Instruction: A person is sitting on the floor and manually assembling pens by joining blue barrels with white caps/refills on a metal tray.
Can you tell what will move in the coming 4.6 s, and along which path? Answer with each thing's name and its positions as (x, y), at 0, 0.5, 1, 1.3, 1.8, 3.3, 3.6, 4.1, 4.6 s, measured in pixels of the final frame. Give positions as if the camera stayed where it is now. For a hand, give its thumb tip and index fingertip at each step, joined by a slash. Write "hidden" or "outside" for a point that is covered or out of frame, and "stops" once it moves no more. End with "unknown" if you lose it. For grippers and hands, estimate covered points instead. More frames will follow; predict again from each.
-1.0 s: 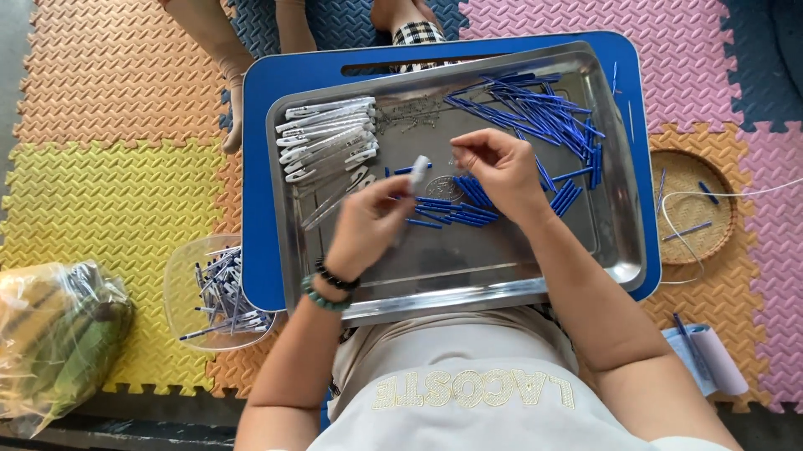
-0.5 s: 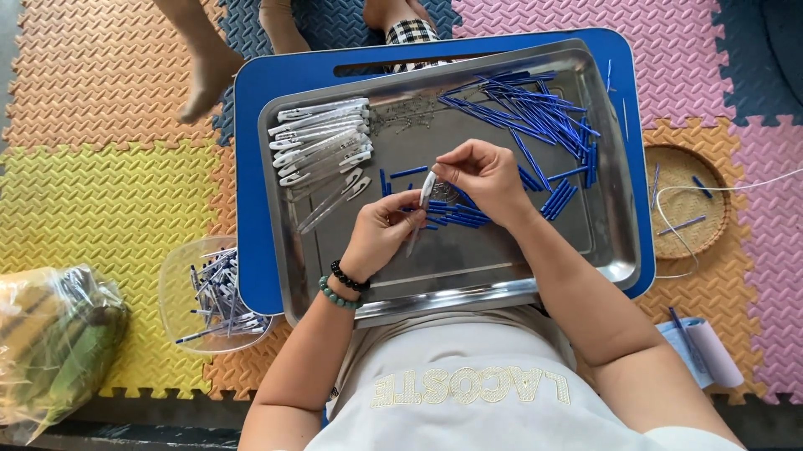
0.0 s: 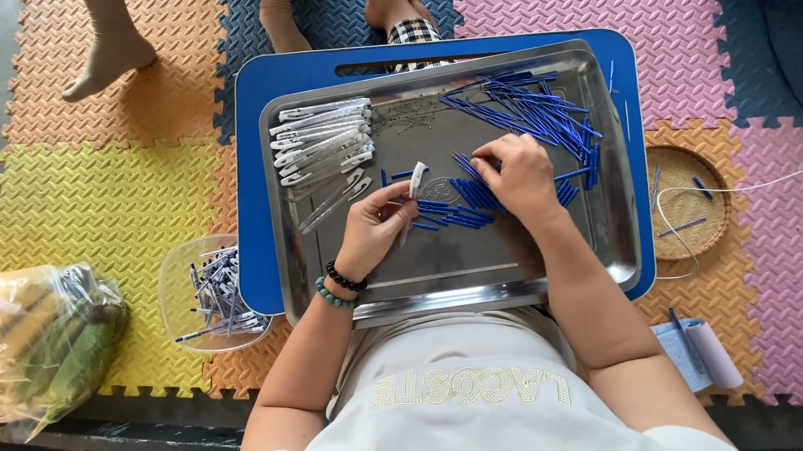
thin blue ink refill: (472, 167) (464, 160) (448, 163) (461, 164) hidden hidden hidden hidden hidden
short blue pen plunger: hidden hidden hidden hidden hidden (442, 156) (439, 169) (439, 170) (434, 177)
right hand: (475, 162)/(477, 156) (466, 163)/(469, 160) (455, 157)/(453, 157) (450, 163)/(455, 162) (445, 158)/(436, 139) (442, 163)/(442, 138) (445, 162)/(443, 144) (446, 159)/(442, 161) (438, 172)/(437, 173)

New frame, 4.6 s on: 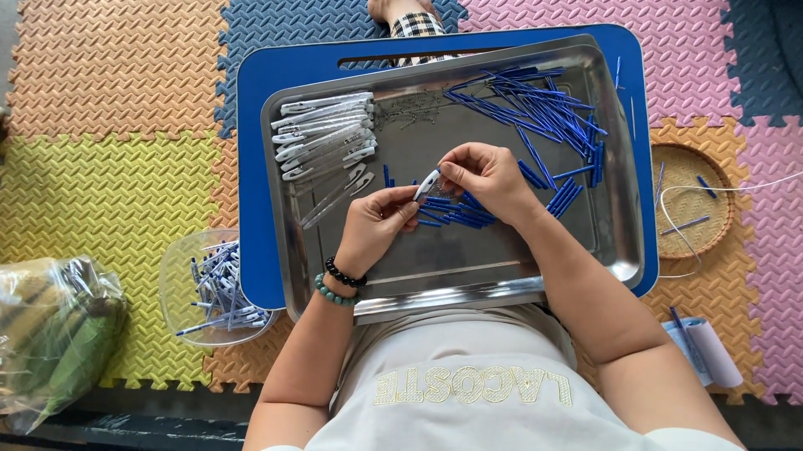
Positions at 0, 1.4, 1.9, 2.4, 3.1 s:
clear pen barrel with white clip: (422, 192) (427, 195) (408, 191) (417, 192) (361, 174)
short blue pen plunger: (438, 172) (443, 175) (411, 155) (426, 159) hidden
left hand: (414, 207)/(415, 190) (418, 209)/(420, 193) (408, 201)/(406, 168) (414, 207)/(416, 173) (356, 189)/(364, 168)
right hand: (442, 166)/(441, 168) (447, 159)/(445, 183) (485, 129)/(476, 133) (452, 161)/(430, 153) (457, 158)/(446, 137)

